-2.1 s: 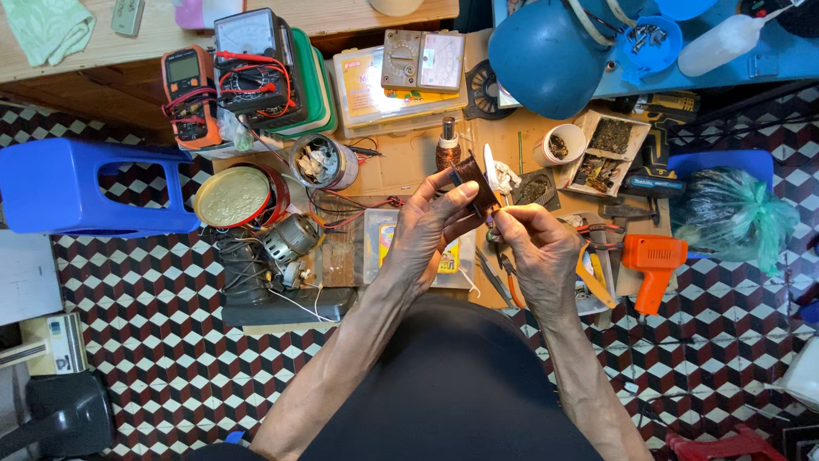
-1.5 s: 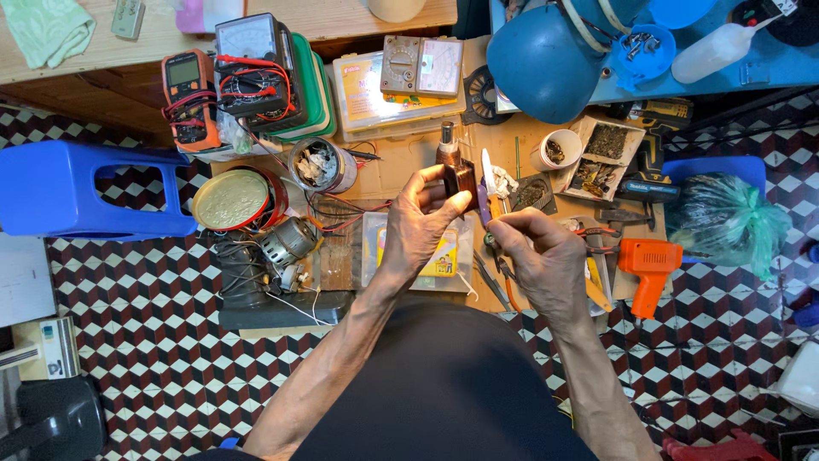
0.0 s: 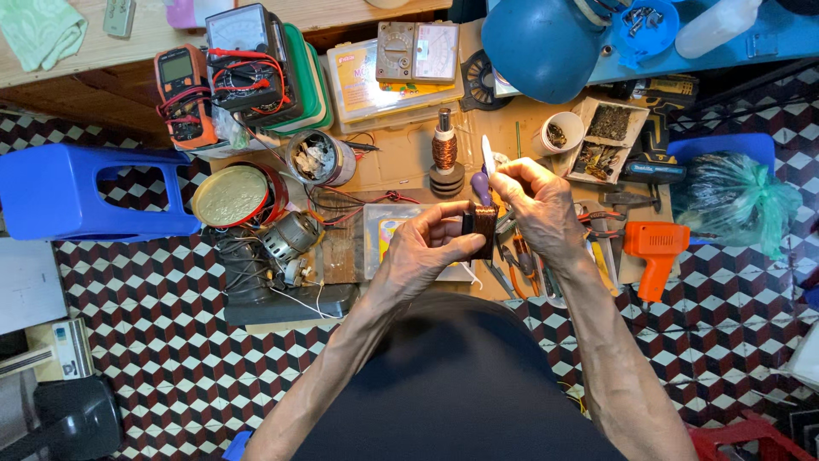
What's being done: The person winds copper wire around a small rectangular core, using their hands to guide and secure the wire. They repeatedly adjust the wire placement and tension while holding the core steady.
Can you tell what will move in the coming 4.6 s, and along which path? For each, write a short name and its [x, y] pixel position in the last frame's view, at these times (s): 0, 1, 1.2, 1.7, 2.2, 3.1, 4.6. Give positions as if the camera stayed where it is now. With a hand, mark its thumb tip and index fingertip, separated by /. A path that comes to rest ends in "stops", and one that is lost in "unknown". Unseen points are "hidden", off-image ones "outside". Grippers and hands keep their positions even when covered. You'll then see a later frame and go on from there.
small rectangular core wound with copper wire: [480, 232] [472, 186] [475, 188] [474, 187] [475, 180] [480, 237] [468, 192]
left hand: [476, 242]/[475, 207] [462, 190]/[465, 173] [465, 188]/[468, 174] [464, 188]/[464, 172] [478, 189]/[462, 161] [478, 239]/[474, 212] [462, 198]/[459, 175]
right hand: [495, 179]/[493, 182] [497, 222]/[494, 220] [500, 222]/[500, 219] [498, 220]/[496, 221] [504, 226]/[501, 227] [500, 159]/[502, 162] [493, 230]/[491, 229]

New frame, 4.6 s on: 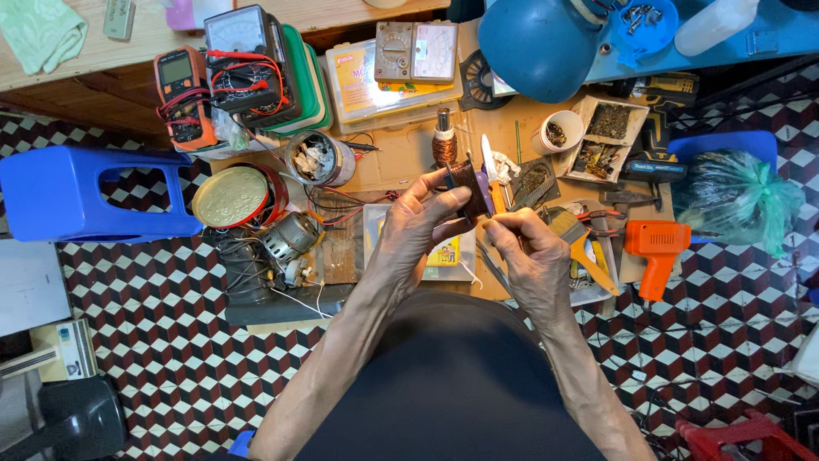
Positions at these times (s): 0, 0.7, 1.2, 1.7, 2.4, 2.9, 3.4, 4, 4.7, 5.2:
small rectangular core wound with copper wire: [467, 190] [472, 187] [469, 188] [469, 187] [451, 207] [411, 241] [390, 236] [380, 88] [345, 35] [379, 159]
left hand: [461, 196]/[459, 173] [468, 195]/[461, 169] [463, 194]/[457, 169] [466, 193]/[458, 166] [453, 216]/[441, 190] [417, 248]/[411, 224] [389, 243]/[384, 216] [374, 94]/[374, 74] [336, 37]/[342, 15] [364, 176]/[378, 129]
right hand: [492, 227]/[490, 227] [495, 224]/[495, 224] [493, 224]/[492, 226] [494, 227]/[492, 228] [475, 237]/[475, 236] [414, 227]/[420, 227] [385, 181]/[389, 177] [369, 15]/[377, 11] outside [329, 58]/[334, 44]

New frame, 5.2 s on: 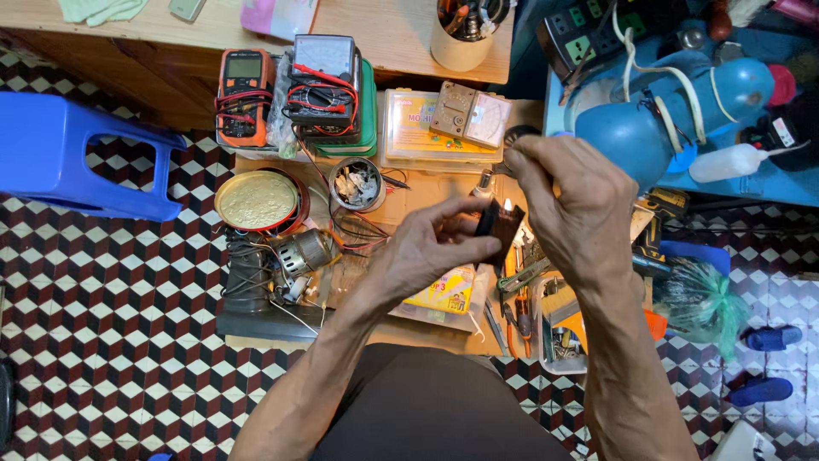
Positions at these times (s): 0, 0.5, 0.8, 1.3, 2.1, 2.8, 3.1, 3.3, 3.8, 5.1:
small rectangular core wound with copper wire: [498, 234] [507, 384] [515, 360] [537, 297] [548, 293] [546, 319] [545, 320] [543, 315] [544, 276] [541, 255]
left hand: [491, 248]/[494, 206] [494, 400]/[508, 349] [508, 377]/[513, 328] [536, 302]/[536, 272] [546, 303]/[546, 269] [544, 331]/[543, 291] [544, 331]/[545, 292] [541, 325]/[542, 288] [544, 282]/[535, 251] [543, 264]/[529, 229]
right hand: [512, 156]/[521, 148] [545, 323]/[553, 318] [563, 300]/[566, 294] [595, 235]/[600, 232] [596, 234]/[598, 231] [590, 260]/[589, 256] [598, 258]/[596, 254] [584, 257]/[581, 254] [540, 307]/[532, 301] [546, 327]/[541, 318]

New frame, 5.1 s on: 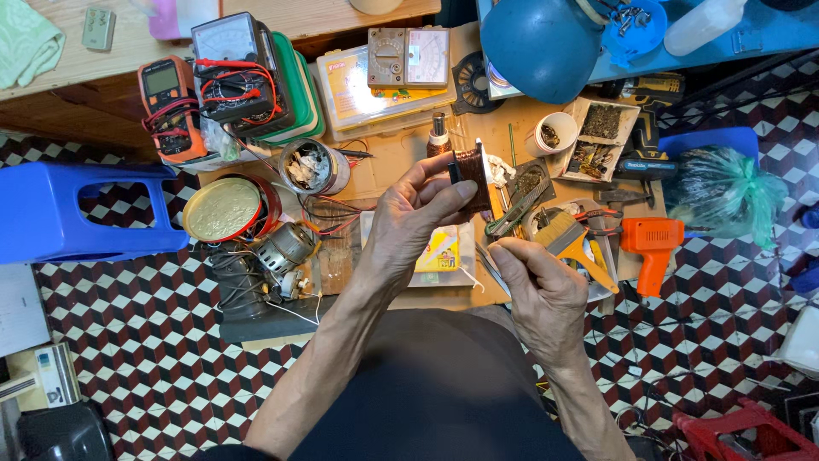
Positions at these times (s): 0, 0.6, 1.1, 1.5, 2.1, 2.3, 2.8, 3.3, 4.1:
small rectangular core wound with copper wire: [471, 181] [470, 225] [473, 232] [471, 233] [472, 229] [470, 212] [472, 192] [477, 193] [458, 182]
left hand: [466, 189]/[458, 157] [466, 233]/[462, 198] [469, 239]/[466, 207] [467, 240]/[462, 206] [468, 234]/[467, 201] [463, 215]/[467, 188] [464, 194]/[465, 172] [471, 200]/[467, 171] [461, 190]/[449, 157]
right hand: [497, 256]/[493, 247] [485, 193]/[491, 186] [487, 174]/[497, 175] [489, 175]/[499, 178] [488, 185]/[486, 190] [490, 218]/[487, 222] [491, 238]/[492, 240] [494, 240]/[494, 242] [509, 236]/[500, 240]

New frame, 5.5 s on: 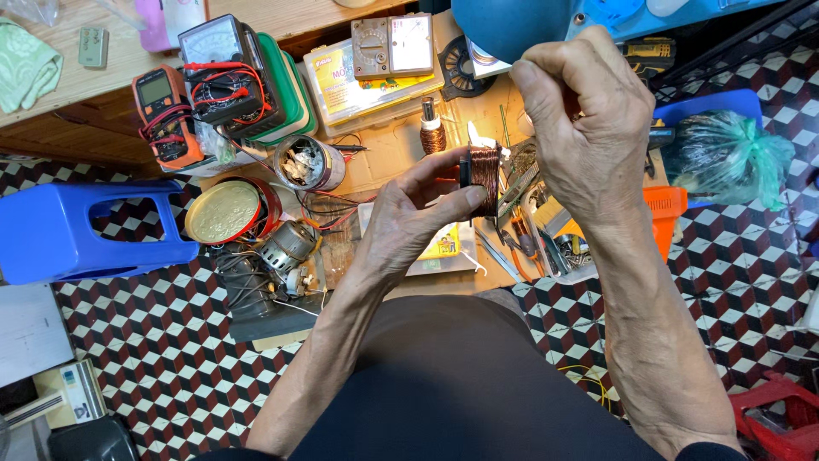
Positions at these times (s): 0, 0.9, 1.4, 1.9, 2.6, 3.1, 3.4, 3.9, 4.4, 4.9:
small rectangular core wound with copper wire: [481, 181] [468, 192] [464, 198] [463, 198] [459, 197] [456, 171] [457, 172] [463, 176] [462, 174] [460, 170]
left hand: [476, 195]/[473, 154] [463, 206]/[463, 165] [458, 211]/[457, 172] [457, 209]/[456, 172] [453, 207]/[457, 172] [448, 177]/[457, 151] [449, 179]/[456, 153] [455, 183]/[454, 153] [453, 182]/[454, 152] [458, 180]/[449, 147]
right hand: [520, 68]/[528, 78] [492, 91]/[500, 92] [485, 99]/[490, 101] [477, 98]/[484, 96] [476, 117]/[481, 124] [479, 215]/[478, 211] [479, 219]/[480, 216] stops

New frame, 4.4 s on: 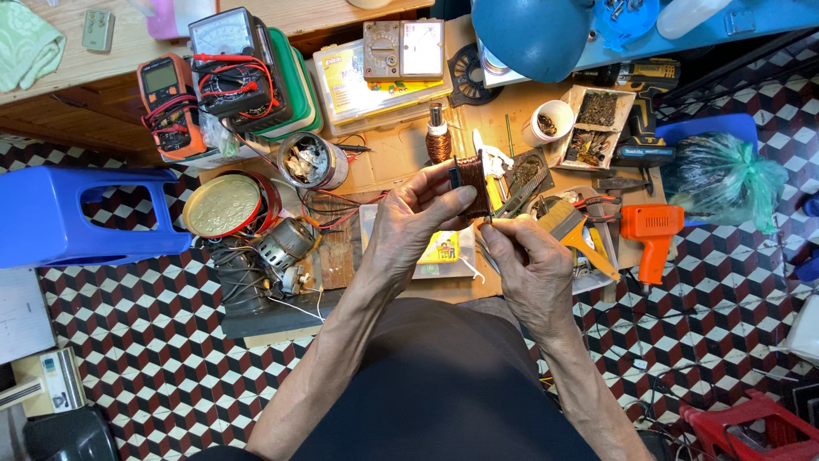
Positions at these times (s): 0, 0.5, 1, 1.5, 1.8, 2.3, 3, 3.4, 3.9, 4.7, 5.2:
small rectangular core wound with copper wire: [471, 187] [469, 182] [463, 204] [458, 228] [458, 229] [464, 221] [455, 167] [459, 170] [448, 198] [460, 228] [463, 230]
left hand: [463, 195]/[464, 164] [467, 192]/[458, 158] [459, 216]/[455, 176] [455, 237]/[453, 200] [456, 239]/[454, 202] [458, 228]/[461, 194] [449, 176]/[447, 151] [452, 178]/[449, 151] [449, 206]/[439, 169] [457, 235]/[455, 199] [459, 239]/[458, 204]
right hand: [484, 234]/[485, 233] [488, 232]/[486, 231] [490, 206]/[489, 204] [473, 173]/[483, 165] [472, 176]/[482, 173] [480, 190]/[479, 185] [477, 225]/[479, 219] [480, 225]/[483, 222] [501, 201]/[494, 205] [484, 154]/[488, 155] [485, 156]/[486, 159]

